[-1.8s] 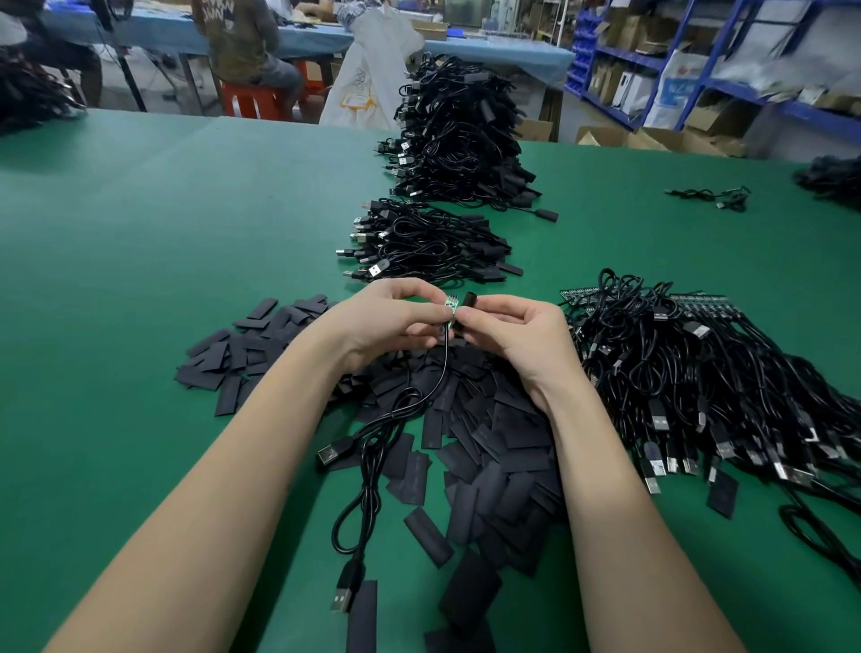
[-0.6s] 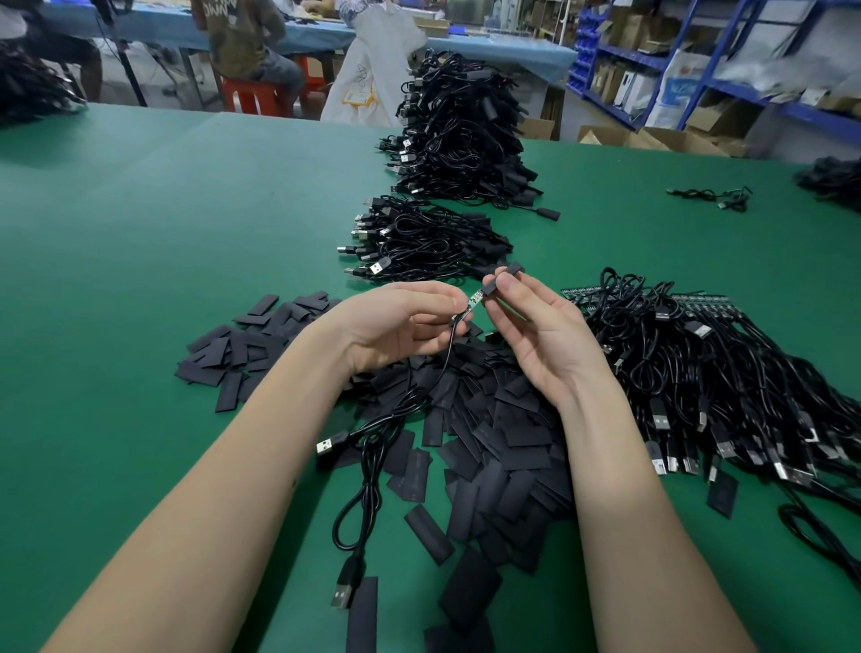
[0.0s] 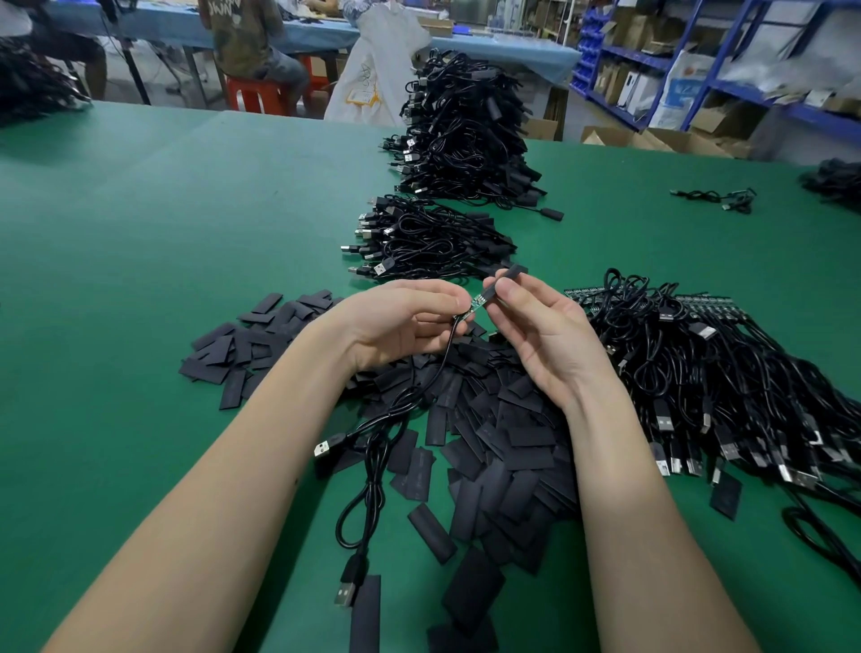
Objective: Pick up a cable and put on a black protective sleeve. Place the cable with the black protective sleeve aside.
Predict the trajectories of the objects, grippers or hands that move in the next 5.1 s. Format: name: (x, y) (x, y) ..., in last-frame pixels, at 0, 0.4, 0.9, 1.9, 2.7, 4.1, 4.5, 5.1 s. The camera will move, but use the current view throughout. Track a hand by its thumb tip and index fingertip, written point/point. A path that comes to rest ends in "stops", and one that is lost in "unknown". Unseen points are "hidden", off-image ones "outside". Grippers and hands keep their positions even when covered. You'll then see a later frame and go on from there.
black USB cable with small circuit board: (400, 405) (401, 404) (408, 371) (399, 376) (399, 374) (393, 372) (438, 262) hidden
black protective sleeve: (502, 281) (494, 288) (516, 281) (510, 279) (509, 279) (514, 292) (503, 219) hidden
left hand: (469, 310)/(472, 304) (470, 307)/(471, 302) (486, 310)/(475, 296) (483, 300)/(480, 300) (483, 298)/(481, 295) (475, 297)/(484, 319) (498, 199)/(487, 221) (486, 252)/(471, 232)
right hand: (501, 285)/(496, 275) (495, 294)/(488, 281) (510, 285)/(510, 282) (510, 284)/(504, 275) (504, 283)/(500, 277) (525, 275)/(528, 260) (530, 272)/(525, 268) (515, 277)/(508, 273)

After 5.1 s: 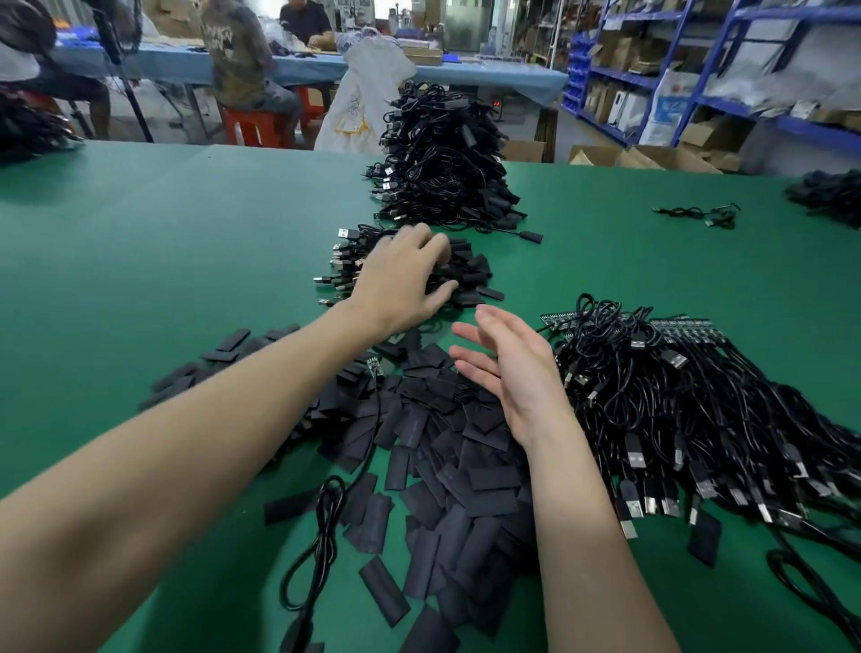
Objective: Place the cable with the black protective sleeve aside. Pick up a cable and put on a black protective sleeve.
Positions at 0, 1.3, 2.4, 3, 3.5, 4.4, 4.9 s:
black USB cable with small circuit board: (326, 533) (319, 550) (316, 527) (312, 526) (310, 531) (314, 525) (316, 523)
black protective sleeve: hidden hidden (421, 363) (429, 381) (435, 369) (437, 344) (454, 300)
left hand: (454, 281)/(440, 261) (379, 375)/(380, 363) (386, 344)/(389, 333) (395, 343)/(403, 334) (416, 355)/(416, 338) (418, 345)/(410, 332) (425, 340)/(428, 330)
right hand: (480, 308)/(474, 304) (413, 417)/(407, 406) (417, 363)/(399, 347) (429, 391)/(423, 377) (433, 378)/(441, 377) (417, 359)/(439, 346) (439, 309)/(446, 285)

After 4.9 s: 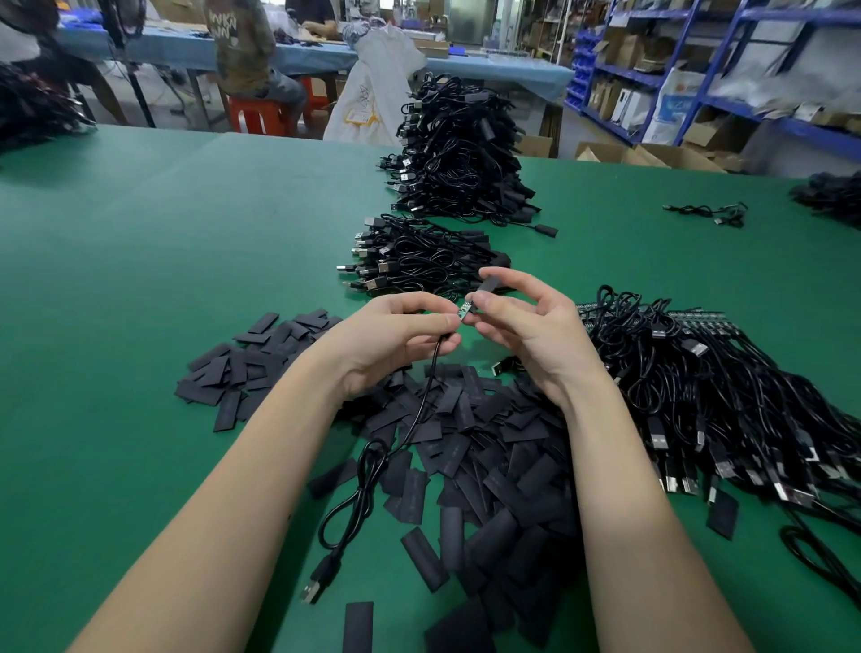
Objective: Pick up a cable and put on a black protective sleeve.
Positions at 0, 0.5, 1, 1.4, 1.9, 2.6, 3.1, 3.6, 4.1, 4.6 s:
black USB cable with small circuit board: (365, 490) (362, 489) (356, 488) (382, 454) (379, 449) (381, 447) (380, 448) (381, 451) (387, 444) (370, 377)
black protective sleeve: (487, 287) (493, 287) (489, 314) (503, 290) (492, 293) (479, 286) (477, 293) (474, 296) (484, 297) (470, 295)
left hand: (458, 325)/(460, 315) (463, 324)/(468, 317) (464, 337)/(467, 321) (465, 327)/(458, 306) (471, 317)/(467, 315) (466, 311)/(455, 307) (464, 318)/(455, 314) (460, 320)/(454, 317) (467, 331)/(458, 334) (457, 288)/(465, 302)
right hand: (474, 295)/(478, 272) (485, 292)/(486, 283) (486, 318)/(480, 305) (496, 294)/(494, 288) (489, 295)/(486, 291) (479, 284)/(484, 265) (473, 295)/(479, 274) (470, 295)/(476, 279) (480, 296)/(488, 278) (518, 277)/(515, 275)

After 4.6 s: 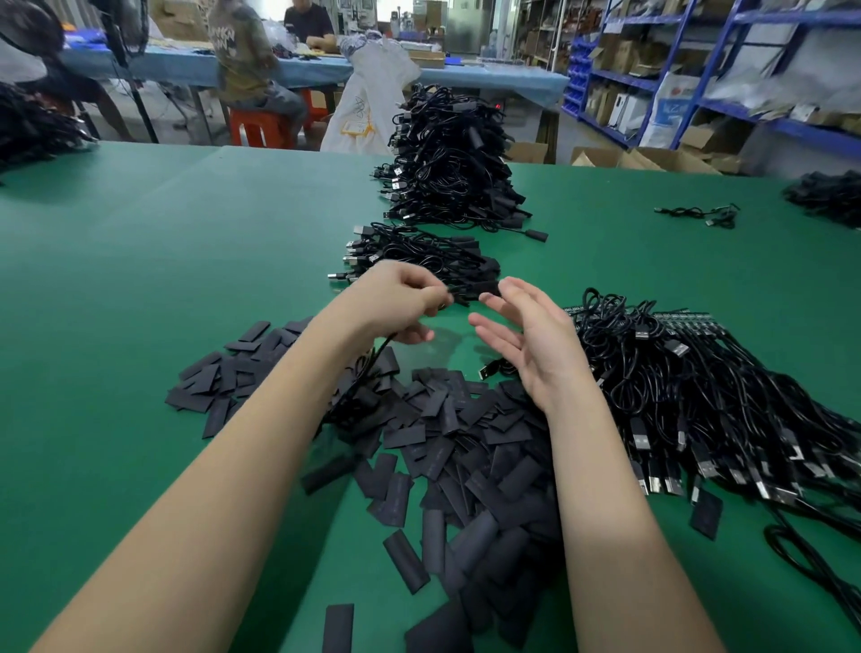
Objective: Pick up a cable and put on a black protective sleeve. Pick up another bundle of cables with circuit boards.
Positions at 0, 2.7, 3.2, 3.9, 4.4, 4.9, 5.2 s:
bundle of cables joined by a circuit board strip: hidden (700, 361) (694, 354) (683, 336) (675, 310) (614, 313) (565, 323)
left hand: (441, 292)/(448, 307) (693, 303)/(677, 296) (663, 301)/(683, 290) (625, 298)/(652, 283) (670, 282)/(683, 291) (542, 252)/(583, 266) (488, 265)/(529, 280)

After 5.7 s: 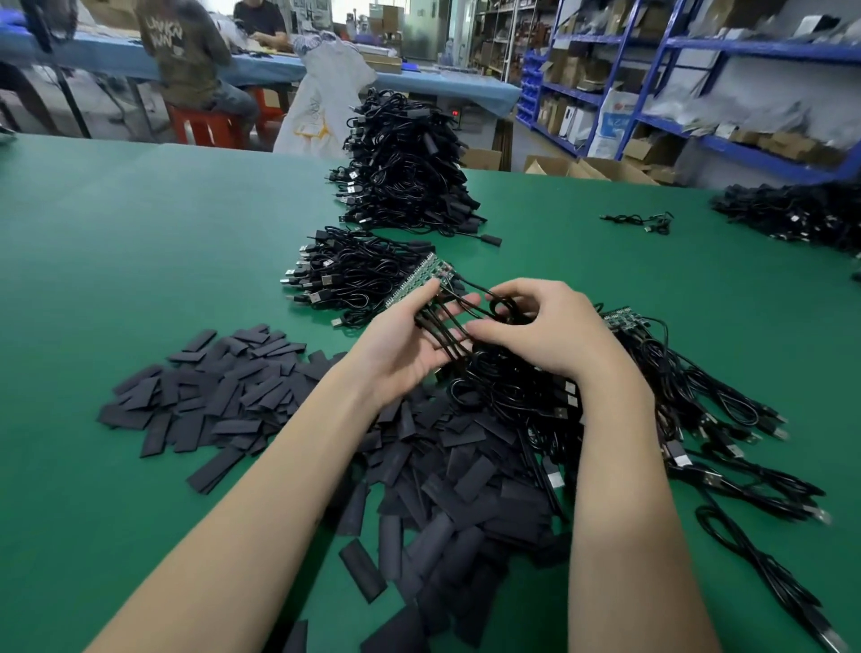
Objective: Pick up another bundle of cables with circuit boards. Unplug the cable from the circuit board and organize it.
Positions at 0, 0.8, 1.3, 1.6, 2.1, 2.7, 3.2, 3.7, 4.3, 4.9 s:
bundle of cables joined by a circuit board strip: (500, 343) (477, 328) (467, 340) (441, 350) (391, 377) (310, 416) (317, 407) (313, 415) (311, 434) (311, 434)
left hand: (437, 285)/(470, 298) (429, 270)/(439, 280) (448, 268)/(473, 296) (459, 303)/(481, 332) (402, 304)/(420, 345) (388, 300)/(366, 310) (393, 310)/(398, 318) (393, 322)/(399, 326) (373, 308)/(348, 288) (401, 340)/(398, 326)
right hand: (462, 324)/(483, 289) (453, 328)/(457, 320) (451, 296)/(462, 303) (441, 291)/(456, 302) (394, 327)/(398, 343) (352, 358)/(367, 371) (402, 315)/(408, 317) (393, 318)/(391, 316) (408, 308)/(411, 313) (413, 341)/(411, 337)

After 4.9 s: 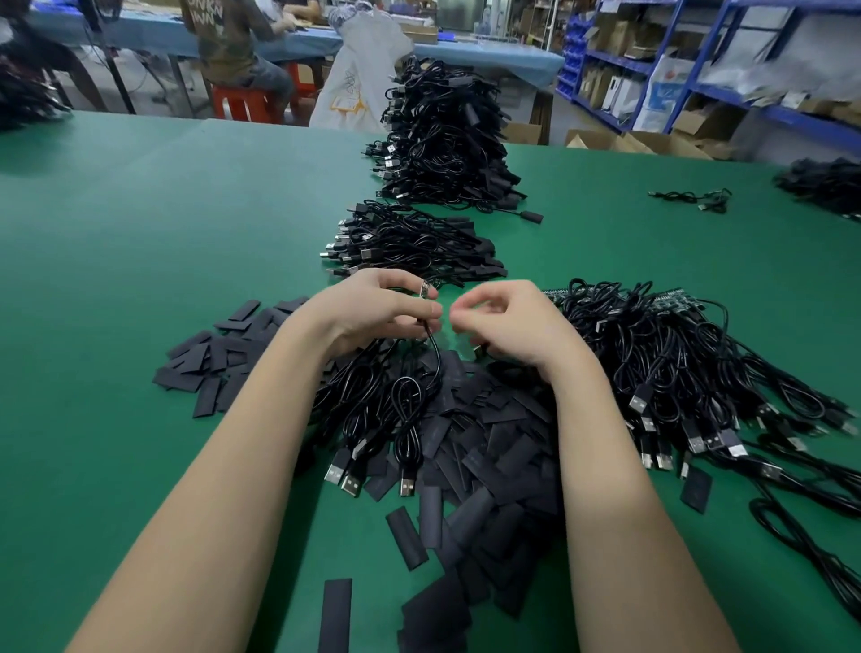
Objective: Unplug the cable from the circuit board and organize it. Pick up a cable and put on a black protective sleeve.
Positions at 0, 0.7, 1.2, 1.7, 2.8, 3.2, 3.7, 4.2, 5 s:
black USB cable with small circuit board: (409, 399) (395, 396) (410, 395) (411, 395) (411, 396) (407, 394) (420, 388) stops
black protective sleeve: hidden (442, 361) (476, 283) (490, 276) (505, 273) (486, 281) (494, 273) stops
left hand: (441, 314)/(437, 300) (406, 300)/(407, 278) (456, 307)/(458, 293) (462, 299)/(463, 294) (471, 304)/(473, 302) (469, 295)/(466, 295) stops
right hand: (453, 316)/(450, 312) (436, 355)/(436, 356) (466, 301)/(473, 296) (477, 288)/(480, 277) (503, 279)/(497, 266) (482, 288)/(479, 278) (490, 278)/(486, 274) (487, 269)/(498, 242) (483, 271)/(492, 253)

